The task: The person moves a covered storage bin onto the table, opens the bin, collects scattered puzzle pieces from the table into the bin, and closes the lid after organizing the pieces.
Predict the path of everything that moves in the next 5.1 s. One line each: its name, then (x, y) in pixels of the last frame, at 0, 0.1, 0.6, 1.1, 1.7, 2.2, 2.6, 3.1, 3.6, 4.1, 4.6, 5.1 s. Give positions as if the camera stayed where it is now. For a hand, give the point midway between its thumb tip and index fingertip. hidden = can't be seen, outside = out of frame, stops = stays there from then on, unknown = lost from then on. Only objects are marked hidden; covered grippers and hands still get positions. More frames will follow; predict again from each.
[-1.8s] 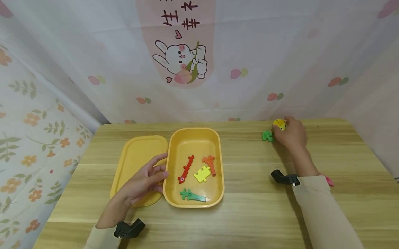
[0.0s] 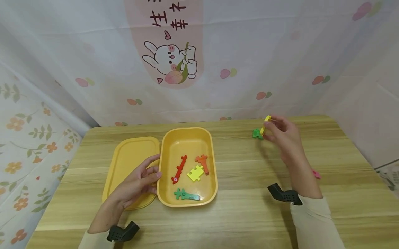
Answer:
yellow giraffe head puzzle piece: (265, 124) (263, 126) (250, 130) (237, 136) (225, 142) (221, 146) (212, 151) (206, 153) (206, 155) (195, 175) stops
right hand: (268, 119) (267, 120) (252, 125) (238, 131) (228, 137) (221, 143) (212, 148) (207, 152) (204, 157) (205, 158) (207, 154) (219, 145)

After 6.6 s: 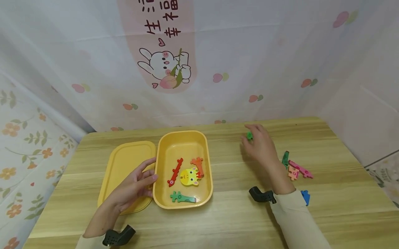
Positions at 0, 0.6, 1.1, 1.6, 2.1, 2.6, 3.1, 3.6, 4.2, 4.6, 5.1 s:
small light green puzzle piece: (250, 136) (250, 136) (249, 138) (249, 140) (247, 137) (244, 134) (240, 132) (232, 134) (228, 136) (222, 139) (214, 146)
right hand: (246, 131) (246, 139) (247, 141) (251, 139) (247, 134) (244, 132) (241, 131) (233, 132) (229, 135) (224, 138) (215, 145)

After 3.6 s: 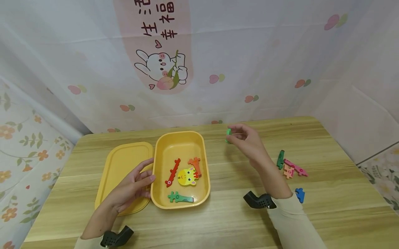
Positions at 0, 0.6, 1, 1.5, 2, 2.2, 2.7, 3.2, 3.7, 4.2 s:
small light green puzzle piece: (229, 134) (224, 137) (219, 139) (211, 146) (205, 150) (203, 151) (199, 155) (195, 159) (192, 168) (194, 192)
right hand: (230, 132) (225, 135) (221, 138) (212, 145) (205, 150) (203, 151) (199, 154) (195, 159) (192, 164) (191, 165)

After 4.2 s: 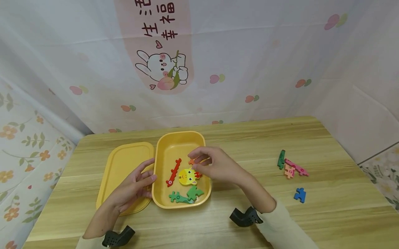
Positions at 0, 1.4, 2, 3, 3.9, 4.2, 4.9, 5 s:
long dark green puzzle piece: (281, 159) (281, 159) hidden (280, 159) (274, 151) (268, 150) (246, 144) (243, 144)
right hand: (192, 165) (239, 151) (270, 156) (279, 158) (273, 152) (267, 148) (248, 142) (245, 141)

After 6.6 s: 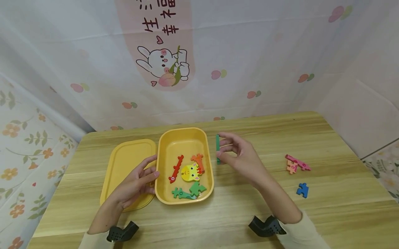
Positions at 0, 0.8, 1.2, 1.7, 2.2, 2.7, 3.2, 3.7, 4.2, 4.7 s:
long dark green puzzle piece: (218, 149) (211, 154) (206, 157) (201, 161) (194, 168) (188, 186) stops
right hand: (219, 145) (211, 151) (207, 157) (203, 164) (198, 171) (199, 169) (212, 161) (237, 149) (249, 147) (271, 148)

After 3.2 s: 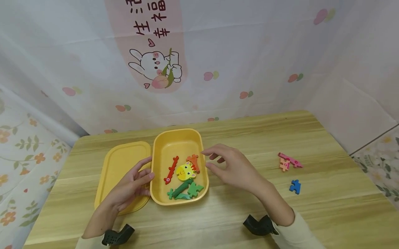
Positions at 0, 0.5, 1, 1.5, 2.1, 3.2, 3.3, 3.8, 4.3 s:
long pink puzzle piece: (291, 160) (291, 160) (291, 160) (291, 160) (291, 160) (286, 159) (285, 158) (283, 156) (281, 150)
right hand: (206, 161) (230, 149) (242, 147) (264, 147) (283, 150) (290, 160) (290, 160) (286, 157) (281, 148)

